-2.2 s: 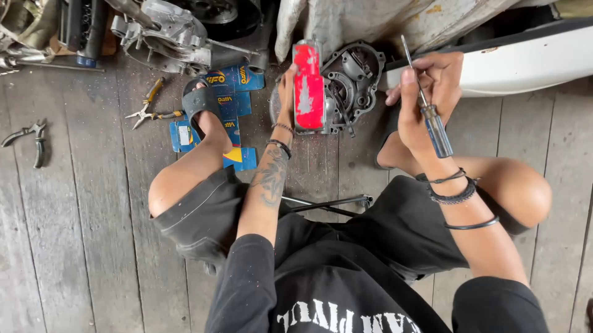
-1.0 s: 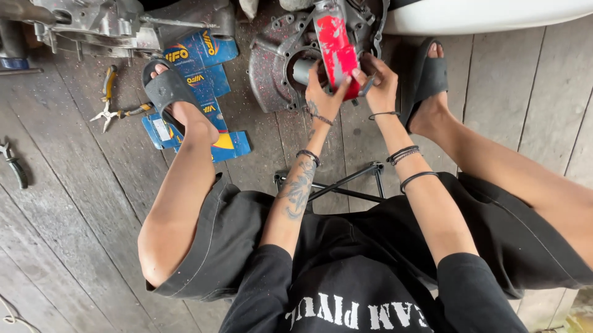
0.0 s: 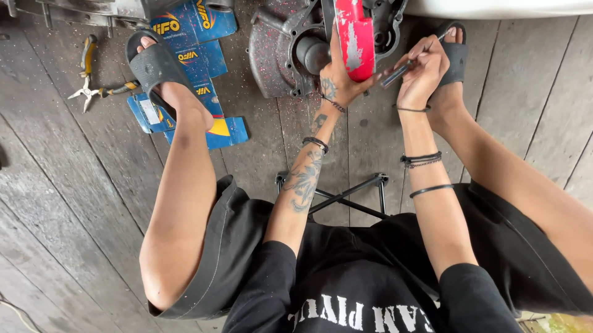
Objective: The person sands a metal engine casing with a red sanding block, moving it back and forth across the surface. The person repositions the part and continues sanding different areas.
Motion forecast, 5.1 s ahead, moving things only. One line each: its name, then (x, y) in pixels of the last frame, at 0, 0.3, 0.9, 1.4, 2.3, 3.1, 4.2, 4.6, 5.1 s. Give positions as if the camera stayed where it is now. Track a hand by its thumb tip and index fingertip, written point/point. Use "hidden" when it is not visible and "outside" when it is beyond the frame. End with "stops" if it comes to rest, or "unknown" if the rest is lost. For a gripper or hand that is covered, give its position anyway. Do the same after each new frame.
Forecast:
red-painted metal engine cover: (353, 37) (349, 36) (353, 37) (353, 28) (346, 16) (344, 12) (349, 17) stops
dark-handled screwdriver: (410, 63) (381, 79) (367, 67) hidden hidden hidden hidden hidden hidden
left hand: (382, 73)/(332, 27) (373, 76)/(329, 28) (375, 74)/(346, 37) (363, 62)/(352, 43) (355, 51)/(351, 37) (354, 45)/(350, 35) (365, 59)/(354, 39) (360, 61)/(351, 34) (358, 58)/(345, 30)
right hand: (421, 55)/(414, 61) (371, 75)/(372, 45) (374, 73)/(368, 60) (362, 58)/(360, 49) (356, 33)/(354, 24) (354, 30)/(350, 27) (352, 69)/(345, 57) (351, 80)/(344, 73) (351, 80)/(346, 77)

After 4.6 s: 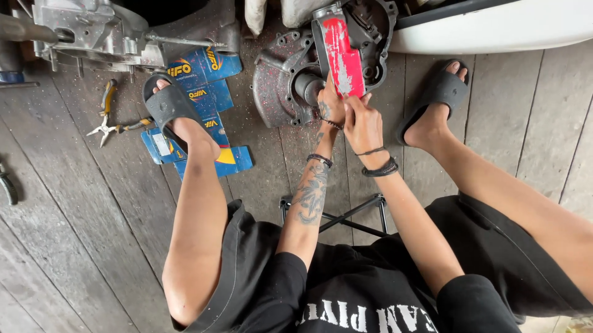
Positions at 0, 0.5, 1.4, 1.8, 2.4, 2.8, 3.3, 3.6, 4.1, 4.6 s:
right hand: (347, 107)/(341, 101) (347, 107)/(342, 104) (349, 106)/(345, 104) (347, 105)/(343, 103) (346, 100)/(340, 96) (345, 99)/(340, 96) (345, 93)/(338, 89) (345, 89)/(339, 82) (343, 92)/(337, 89) (346, 93)/(339, 88)

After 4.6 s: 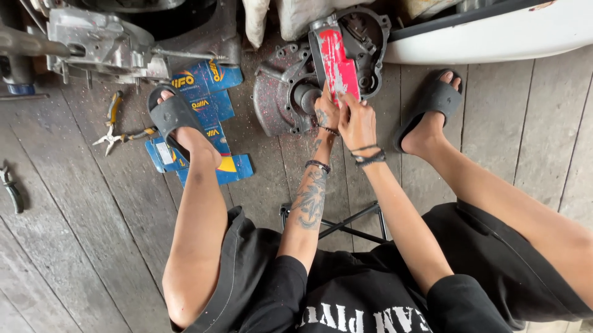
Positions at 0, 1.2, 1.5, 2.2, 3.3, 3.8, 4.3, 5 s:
left hand: (346, 92)/(341, 79) (359, 100)/(339, 83) (360, 99)/(339, 81) (362, 105)/(337, 79) (328, 85)/(334, 97) stops
right hand: (341, 103)/(335, 98) (352, 106)/(347, 105) (356, 94)/(352, 92) (360, 107)/(356, 108) (354, 115)/(348, 116) (354, 120)/(348, 116) (356, 121)/(351, 119) (349, 106)/(344, 105)

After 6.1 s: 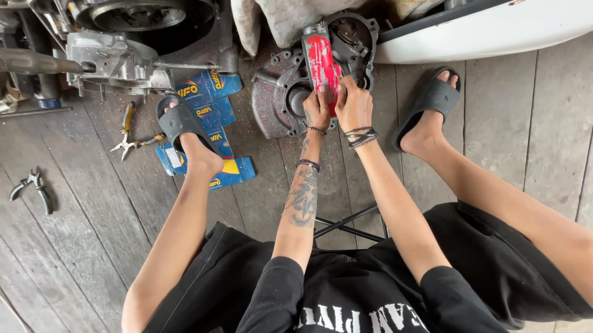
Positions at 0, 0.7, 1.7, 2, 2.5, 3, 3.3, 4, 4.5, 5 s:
right hand: (342, 86)/(339, 86) (343, 109)/(339, 106) (345, 106)/(341, 106) (342, 109)/(337, 104) (340, 99)/(336, 96) (338, 89)/(335, 86) (338, 89)/(335, 85) (336, 100)/(333, 98) (340, 105)/(336, 103) (339, 96)/(336, 94)

